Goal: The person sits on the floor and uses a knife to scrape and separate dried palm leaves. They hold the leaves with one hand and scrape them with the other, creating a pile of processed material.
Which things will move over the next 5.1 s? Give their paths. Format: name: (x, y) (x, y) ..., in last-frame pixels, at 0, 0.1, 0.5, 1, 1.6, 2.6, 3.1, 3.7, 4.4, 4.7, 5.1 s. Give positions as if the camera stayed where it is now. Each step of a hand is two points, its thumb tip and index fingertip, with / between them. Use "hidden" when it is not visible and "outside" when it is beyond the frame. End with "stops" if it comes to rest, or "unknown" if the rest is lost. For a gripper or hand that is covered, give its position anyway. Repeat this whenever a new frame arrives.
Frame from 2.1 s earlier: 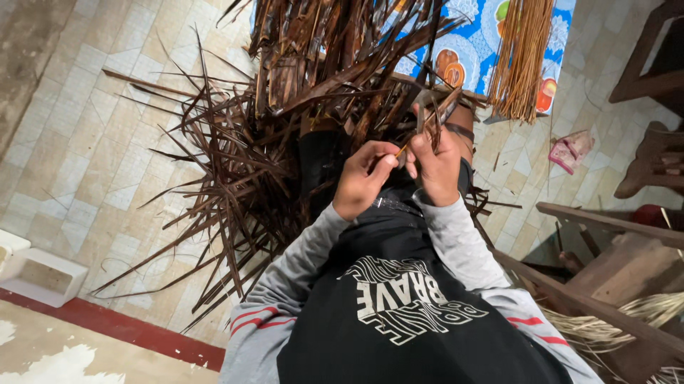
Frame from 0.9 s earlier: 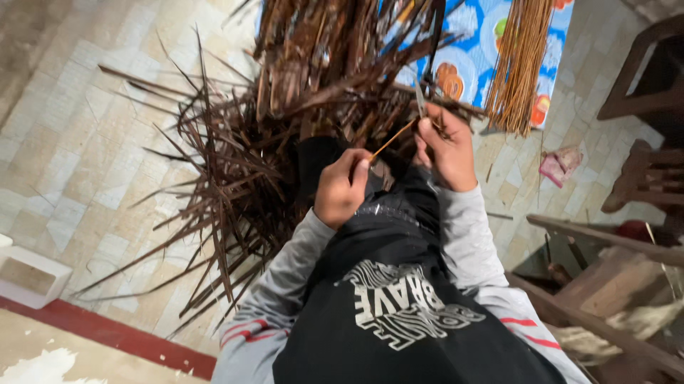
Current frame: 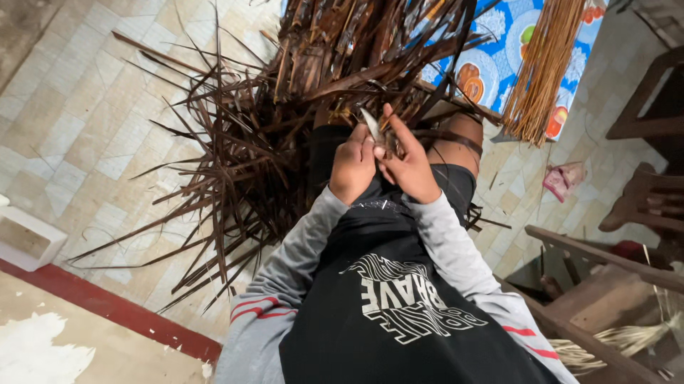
small knife: (374, 130) (394, 117) (435, 138) (453, 97) (444, 118) (391, 156) (443, 115) (432, 142) (473, 122) (533, 99) (504, 104)
thin palm leaf rib: (411, 115) (415, 112) (404, 114) (420, 122) (412, 119) (409, 116) (395, 110) (356, 123) hidden hidden hidden
left hand: (369, 137)/(372, 139) (376, 144)/(381, 146) (370, 152)/(376, 152) (380, 163)/(386, 161) (376, 153)/(379, 148) (372, 146)/(372, 148) (352, 146)/(352, 140) (345, 117)/(359, 121) (363, 49)/(367, 26) (350, 37)/(343, 10) (364, 65)/(364, 53)
right hand: (374, 151)/(388, 108) (393, 138)/(397, 110) (433, 118)/(430, 93) (462, 78)/(452, 73) (439, 99)/(432, 95) (388, 156)/(377, 126) (436, 116)/(444, 83) (437, 162)/(448, 159) (460, 131)/(457, 134) (520, 105)/(522, 123) (501, 110)/(497, 132)

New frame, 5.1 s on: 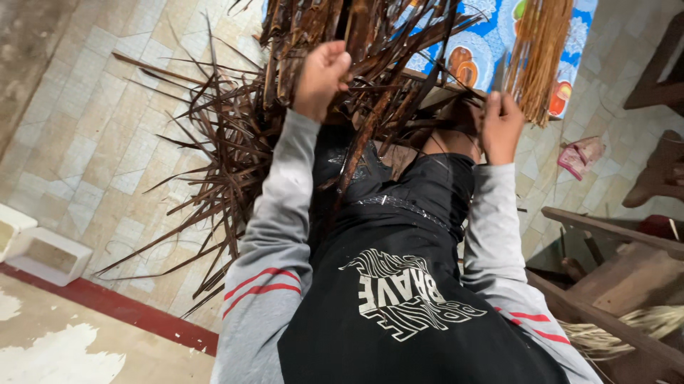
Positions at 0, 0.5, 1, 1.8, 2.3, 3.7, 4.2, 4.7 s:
small knife: (499, 83) (404, 116) (402, 114) (430, 110) (408, 124) (438, 108) (411, 136) (457, 114)
long dried palm leaf: (358, 27) (407, 49) (456, 51) (531, 63) (528, 72) (479, 61) (485, 66) (503, 57)
left hand: (347, 58)/(347, 45) (396, 120)/(395, 104) (397, 121)/(397, 113) (391, 124)/(396, 129) (404, 124)/(409, 124) (401, 145)/(403, 167) (400, 142)/(398, 162) (405, 159)/(399, 177)
right hand: (496, 90)/(494, 113) (412, 133)/(415, 92) (410, 137)/(408, 114) (431, 132)/(417, 120) (412, 143)/(406, 128) (436, 126)/(438, 101) (408, 159)/(419, 116) (456, 116)/(454, 101)

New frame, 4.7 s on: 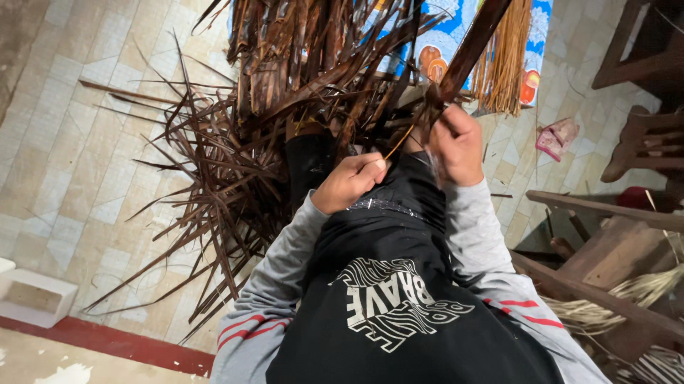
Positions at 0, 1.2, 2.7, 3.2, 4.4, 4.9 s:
small knife: (430, 115) (421, 97) (430, 128) (439, 134) (387, 151) (390, 141)
long dried palm leaf: (467, 55) (450, 68) (457, 65) (450, 74) (428, 101) (469, 101)
brown palm leaf strip: hidden (395, 194) (472, 263) (475, 265) (431, 232) (426, 234)
left hand: (383, 164)/(380, 182) (409, 132)/(420, 116) (398, 143)/(401, 116) (368, 150)/(376, 139) (366, 138)/(368, 131) (363, 146)/(365, 141)
right hand: (429, 117)/(425, 103) (423, 123)/(436, 93) (426, 142)/(431, 101) (441, 147)/(435, 98) (393, 162)/(379, 125) (398, 157)/(386, 123)

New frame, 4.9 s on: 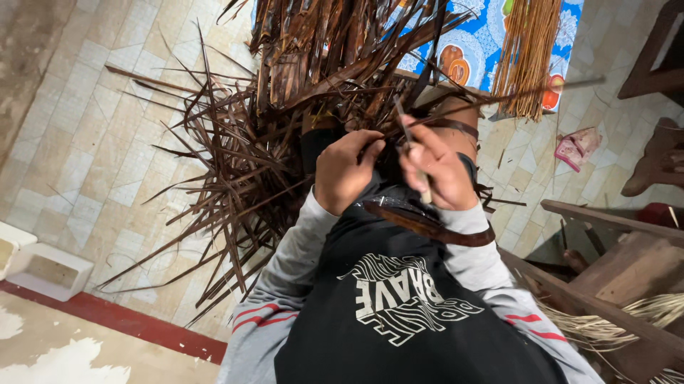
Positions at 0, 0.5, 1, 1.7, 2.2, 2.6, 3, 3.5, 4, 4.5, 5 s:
small knife: (408, 137) (414, 142) (398, 145) (453, 127) (443, 146) (418, 148) (410, 154) (452, 141) (456, 134) (469, 107) (437, 115)
long dried palm leaf: (492, 100) (472, 88) (505, 61) (473, 81) (464, 93) (464, 101) (460, 105) (452, 116) (447, 117) (458, 116) (490, 85)
brown palm leaf strip: (438, 231) (443, 234) (433, 237) (450, 224) (450, 224) (446, 231) (451, 235) (467, 216) (461, 217) (464, 220) (454, 233)
left hand: (381, 140)/(382, 135) (386, 147)/(390, 142) (391, 149)/(390, 145) (390, 158)/(391, 153) (393, 156)/(395, 153) (396, 159)/(402, 169) (394, 162)/(401, 170) (386, 168)/(399, 175) (381, 167)/(386, 175) (367, 155)/(385, 157) (419, 130)/(433, 129)
right hand: (415, 153)/(405, 118) (418, 157)/(419, 119) (402, 161)/(400, 124) (456, 131)/(458, 98) (444, 139)/(439, 108) (424, 162)/(409, 138) (416, 171)/(402, 143) (448, 140)/(442, 118) (455, 136)/(448, 96) (465, 120)/(456, 98) (435, 139)/(441, 110)

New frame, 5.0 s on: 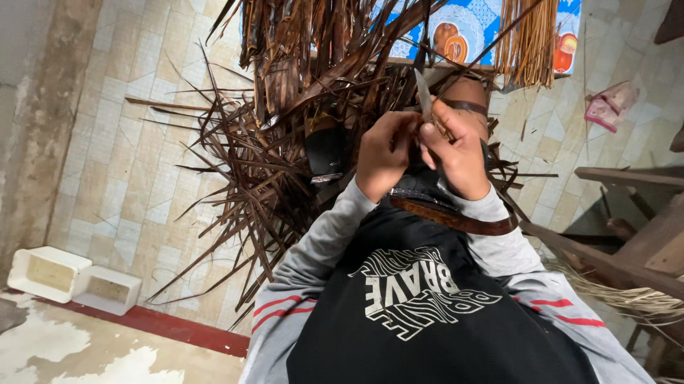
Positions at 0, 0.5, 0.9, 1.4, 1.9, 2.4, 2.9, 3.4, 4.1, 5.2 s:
small knife: (425, 101) (448, 108) (455, 95) (447, 100) (455, 112) (442, 100) (463, 86) (499, 72) (432, 117) (451, 125)
long dried palm leaf: (476, 62) (484, 69) (482, 69) (484, 74) (466, 83) (457, 77) (444, 99) (436, 93) (421, 103) (427, 107)
brown palm leaf strip: (457, 221) (452, 220) (457, 221) (457, 224) (453, 219) (446, 220) (449, 212) (454, 199) (442, 213) (449, 218)
left hand: (408, 120)/(422, 116) (379, 150)/(387, 146) (376, 157)/(382, 148) (390, 155)/(397, 147) (395, 154)/(400, 146) (395, 149)/(402, 142) (382, 157)/(388, 153) (360, 149)/(361, 145) (369, 143)/(372, 140) (380, 158)/(387, 153)
right hand: (426, 126)/(428, 95) (447, 115)/(435, 101) (451, 111)/(444, 84) (444, 125)/(443, 92) (456, 109)/(444, 91) (443, 112)/(431, 95) (458, 95)/(444, 77) (491, 75)/(489, 67) (433, 128)/(418, 91) (450, 120)/(434, 87)

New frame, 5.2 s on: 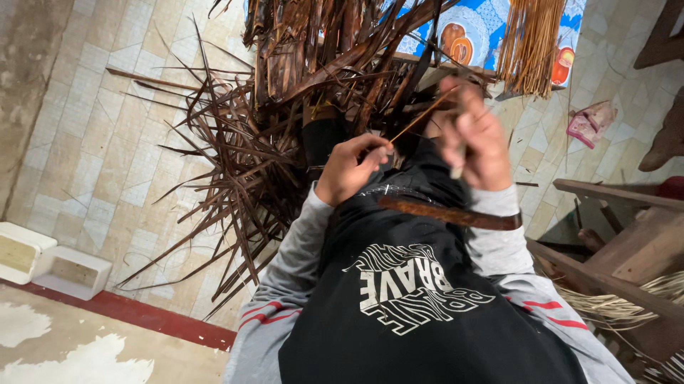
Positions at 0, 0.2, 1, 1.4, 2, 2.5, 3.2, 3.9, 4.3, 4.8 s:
small knife: (462, 123) (398, 134) (445, 107) (471, 95) (478, 96) (463, 103) (492, 91) (487, 94) (499, 89) (492, 93)
long dried palm leaf: (438, 102) (456, 70) (478, 82) (489, 80) (488, 78) (482, 80) (502, 75) (499, 75) (496, 87) (479, 99)
brown palm leaf strip: (452, 214) (439, 226) (452, 223) (459, 212) (463, 208) (451, 217) (462, 204) (459, 213) (461, 211) (457, 214)
left hand: (385, 150)/(392, 146) (392, 142)/(397, 141) (388, 160)/(394, 154) (393, 152)/(404, 142) (403, 154)/(415, 151) (387, 158)/(401, 151) (398, 151)/(406, 143) (407, 146)/(416, 133) (408, 153)/(414, 150) (411, 149)/(420, 153)
right hand: (462, 117)/(447, 83) (403, 154)/(397, 120) (446, 125)/(436, 94) (466, 111)/(453, 94) (475, 104)/(461, 83) (461, 116)/(448, 91) (488, 98)/(474, 78) (481, 103)/(467, 81) (494, 98)/(482, 76) (485, 105)/(472, 82)

